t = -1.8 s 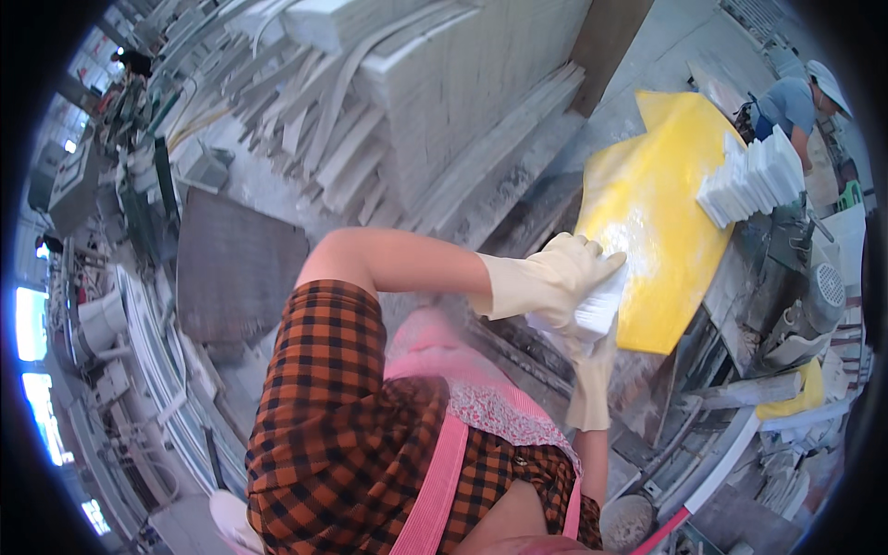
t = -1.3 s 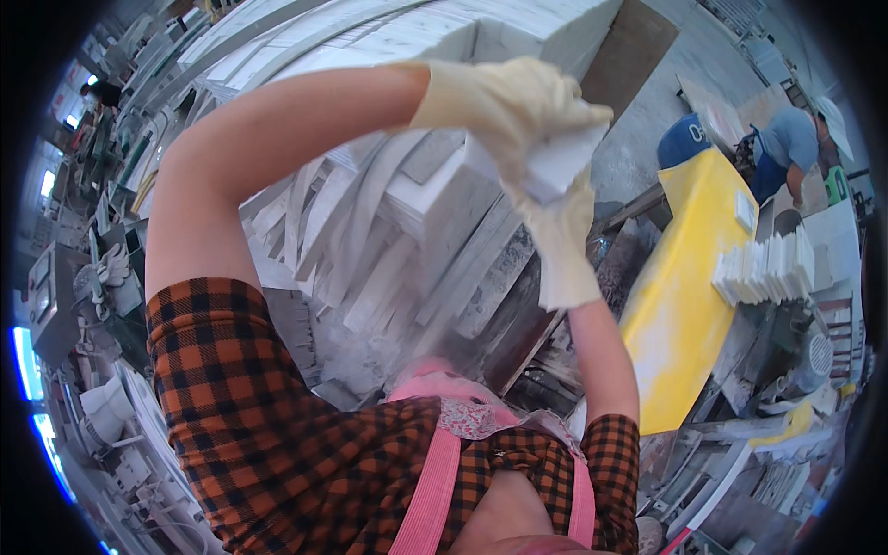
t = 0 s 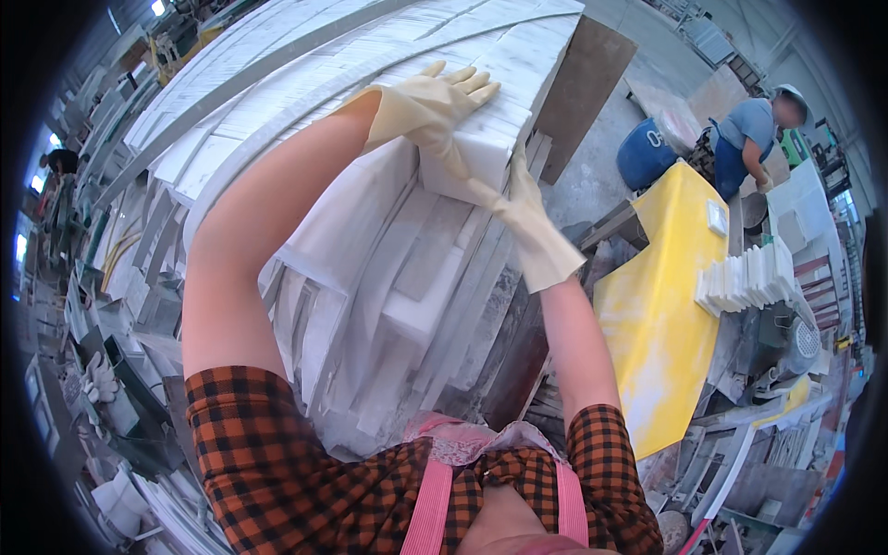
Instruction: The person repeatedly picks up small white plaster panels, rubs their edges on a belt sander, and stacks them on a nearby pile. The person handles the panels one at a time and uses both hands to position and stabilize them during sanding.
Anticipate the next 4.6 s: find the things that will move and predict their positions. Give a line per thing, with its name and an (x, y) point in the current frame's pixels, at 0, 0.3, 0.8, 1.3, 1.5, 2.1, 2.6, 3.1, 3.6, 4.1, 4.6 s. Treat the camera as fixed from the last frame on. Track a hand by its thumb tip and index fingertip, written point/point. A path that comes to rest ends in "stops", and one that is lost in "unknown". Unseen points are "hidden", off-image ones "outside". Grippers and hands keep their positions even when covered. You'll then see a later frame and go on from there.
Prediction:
left hand: (446, 176)/(489, 80) (376, 139)/(372, 76) (361, 185)/(357, 134) (363, 185)/(357, 138) (358, 183)/(354, 135) (356, 182)/(355, 132) (344, 174)/(343, 123) (489, 145)/(469, 93) (442, 133)/(453, 99) (658, 457)/(662, 442) (658, 507)/(643, 506)
right hand: (466, 186)/(520, 139) (570, 151)/(561, 136) (569, 144)/(562, 127) (528, 84)/(542, 70) (493, 73)/(509, 35) (586, 121)/(576, 104) (609, 205)/(598, 183) (675, 457)/(672, 441) (622, 530)/(621, 517) (587, 533)/(580, 525) outside

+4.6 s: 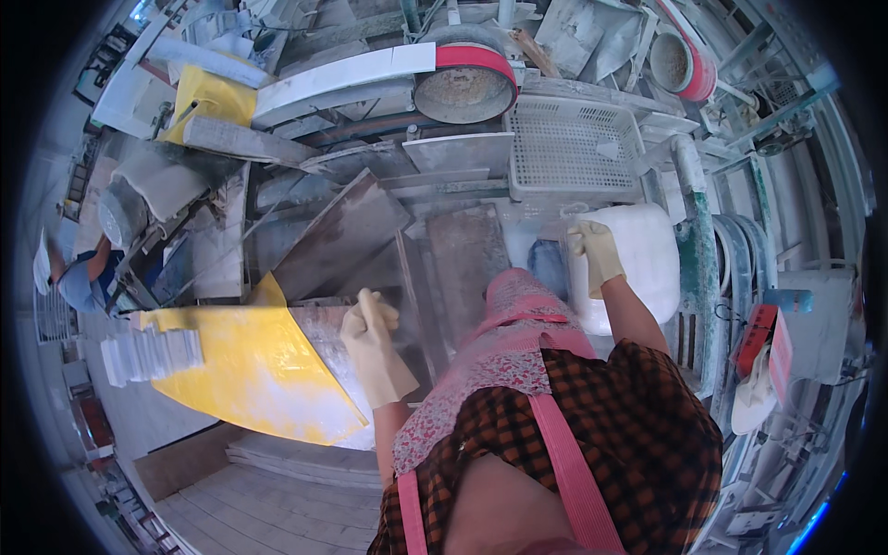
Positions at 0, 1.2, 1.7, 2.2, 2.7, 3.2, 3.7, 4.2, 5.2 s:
white square tile with grey streak: (608, 148) (608, 148) (604, 160) (579, 109) (404, 87) (352, 149) (373, 135) (345, 229) (292, 386)
white square tile: hidden hidden hidden hidden (440, 51) (440, 51) (440, 51) (448, 63) (344, 129)
left hand: (365, 294)/(383, 303) (395, 66)/(372, 67) (396, 71)/(361, 69) (424, 79)/(405, 67) (377, 99)/(389, 113) (355, 165)/(350, 165) (380, 163)/(367, 161) (349, 246)/(347, 251) (286, 387)/(298, 391)
right hand: (578, 221)/(569, 232) (598, 160)/(612, 164) (595, 168)/(610, 168) (591, 121)/(585, 123) (426, 83)/(409, 72) (341, 117)/(334, 113) (366, 94)/(368, 103) (473, 74)/(440, 52) (355, 120)/(343, 122)

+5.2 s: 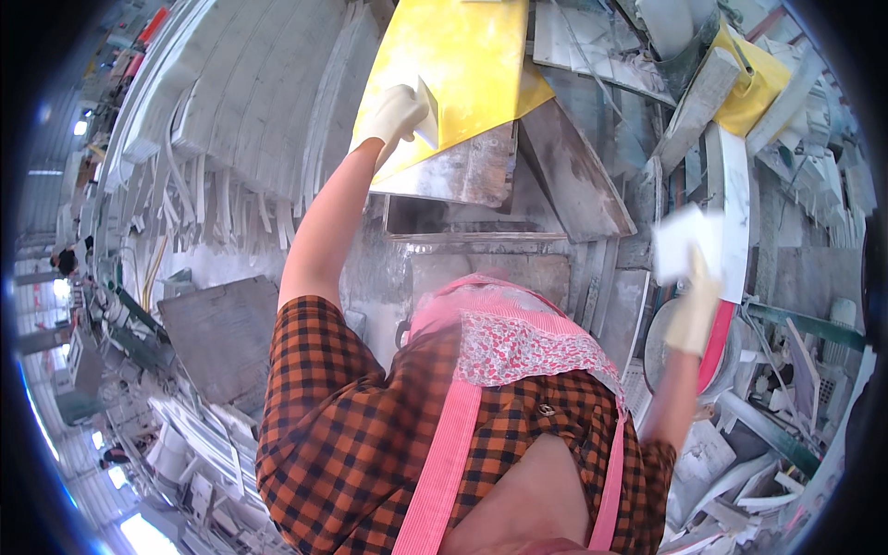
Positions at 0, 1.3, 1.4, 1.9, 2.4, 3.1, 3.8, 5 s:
white square tile: hidden (714, 286) (714, 290) (718, 281) (731, 257) (462, 113) hidden hidden
small stack of white square tiles: hidden (416, 116) (410, 115) (414, 115) (410, 124) (431, 130) (417, 117) (391, 119)
left hand: (425, 103)/(419, 113) (434, 104)/(409, 84) (425, 102)/(396, 84) (431, 101)/(394, 83) (429, 106)/(392, 83) (436, 94)/(420, 102) (438, 119)/(412, 107) (402, 97)/(378, 90)
right hand: (689, 257)/(692, 242) (702, 299)/(730, 275) (709, 304)/(731, 279) (709, 289)/(732, 274) (722, 265)/(736, 239) (439, 114)/(453, 122) (438, 113)/(429, 108) (713, 251)/(737, 228)

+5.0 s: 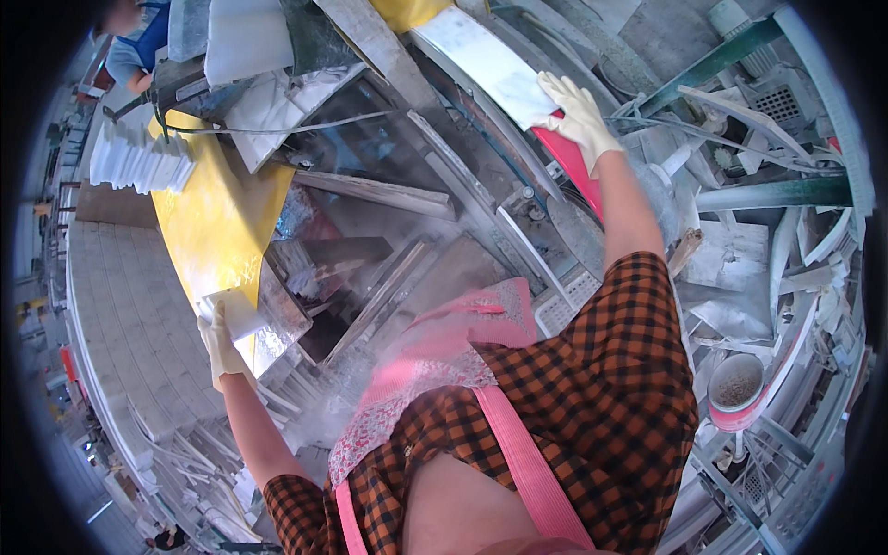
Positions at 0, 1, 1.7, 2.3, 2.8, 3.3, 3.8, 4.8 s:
white square tile: (531, 101) (503, 62) (259, 257) hidden hidden hidden hidden hidden
white square tile: hidden hidden hidden (471, 47) (471, 47) (478, 53) (515, 98) (530, 111)
small stack of white square tiles: (230, 314) (239, 314) (251, 305) (237, 305) (237, 322) stops
left hand: (217, 300)/(208, 303) (226, 296)/(215, 300) (233, 279)/(225, 292) (236, 290)/(218, 298) (224, 312)/(204, 325) stops
right hand: (538, 121)/(539, 76) (506, 79)/(489, 52) (251, 253)/(257, 237) (303, 220)/(301, 205) (484, 74)/(489, 34) (484, 48)/(479, 23) (493, 102)/(496, 69) (563, 148)/(523, 93)

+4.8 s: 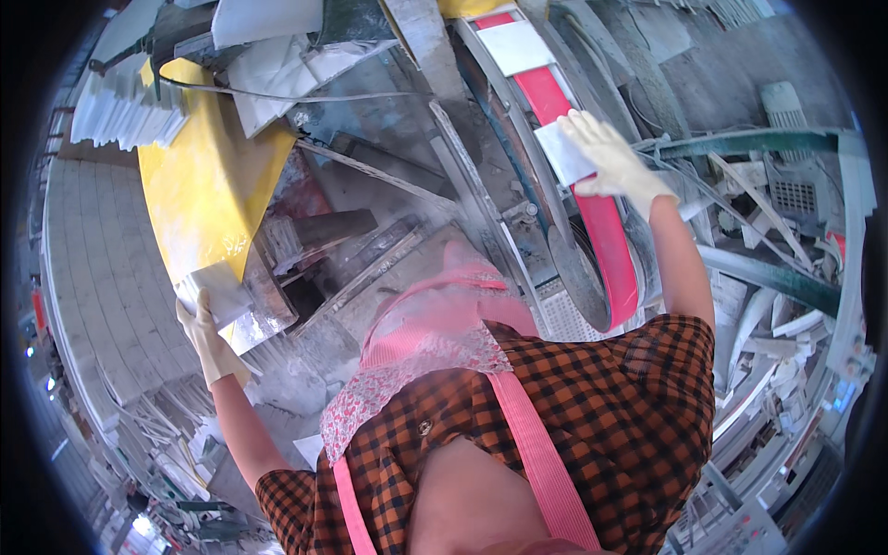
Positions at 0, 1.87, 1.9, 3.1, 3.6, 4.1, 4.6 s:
white square tile: (568, 150) (559, 140) (557, 139) (221, 297) hidden hidden hidden
left hand: (200, 287)/(180, 293) (200, 277)/(182, 280) (199, 277)/(182, 279) (212, 296)/(206, 260) (229, 279)/(191, 280) (225, 309)/(177, 291) (206, 327)/(207, 299)
right hand: (582, 183)/(559, 117) (570, 158)/(555, 113) (570, 153)/(555, 112) (237, 316)/(227, 249) (242, 336)/(224, 283) (201, 306)/(194, 274) (207, 239)/(198, 262)

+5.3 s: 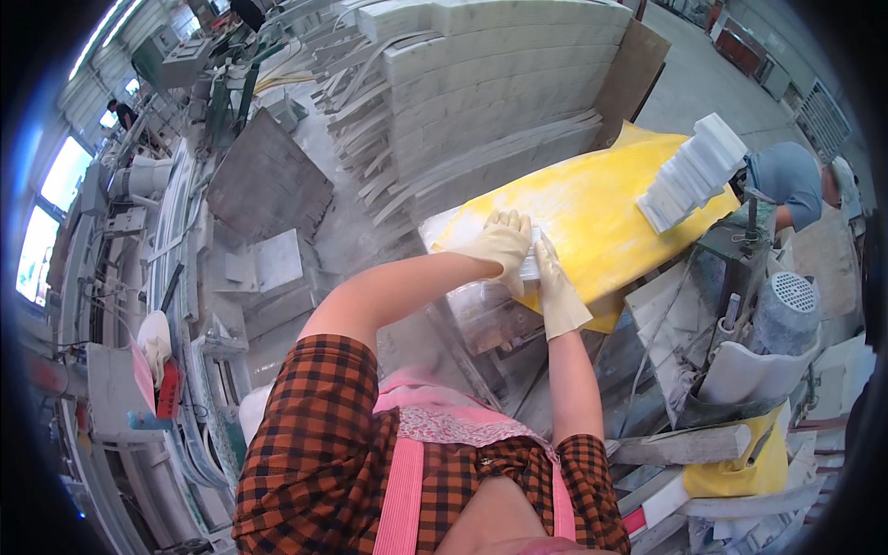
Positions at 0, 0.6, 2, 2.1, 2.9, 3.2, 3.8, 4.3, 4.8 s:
small stack of white square tiles: (524, 255) (526, 261) (422, 22) (421, 16) (434, 32) (434, 32) (435, 33) (415, 20) (415, 20)
left hand: (514, 291)/(525, 216) (523, 289)/(519, 246) (404, 32)/(441, 4) (414, 18)/outside (416, 31)/(461, 20) (421, 30)/(463, 14) (390, 19)/outside (370, 18)/(382, 7) (409, 12)/(432, 9)
right hand: (548, 240)/(531, 227) (579, 286)/(579, 274) (463, 217)/(468, 215) (453, 203)/(459, 204) (452, 199)/(456, 207) (453, 159)/(461, 171) (457, 16)/(467, 18) (423, 21)/(441, 5) (429, 29)/(434, 16)

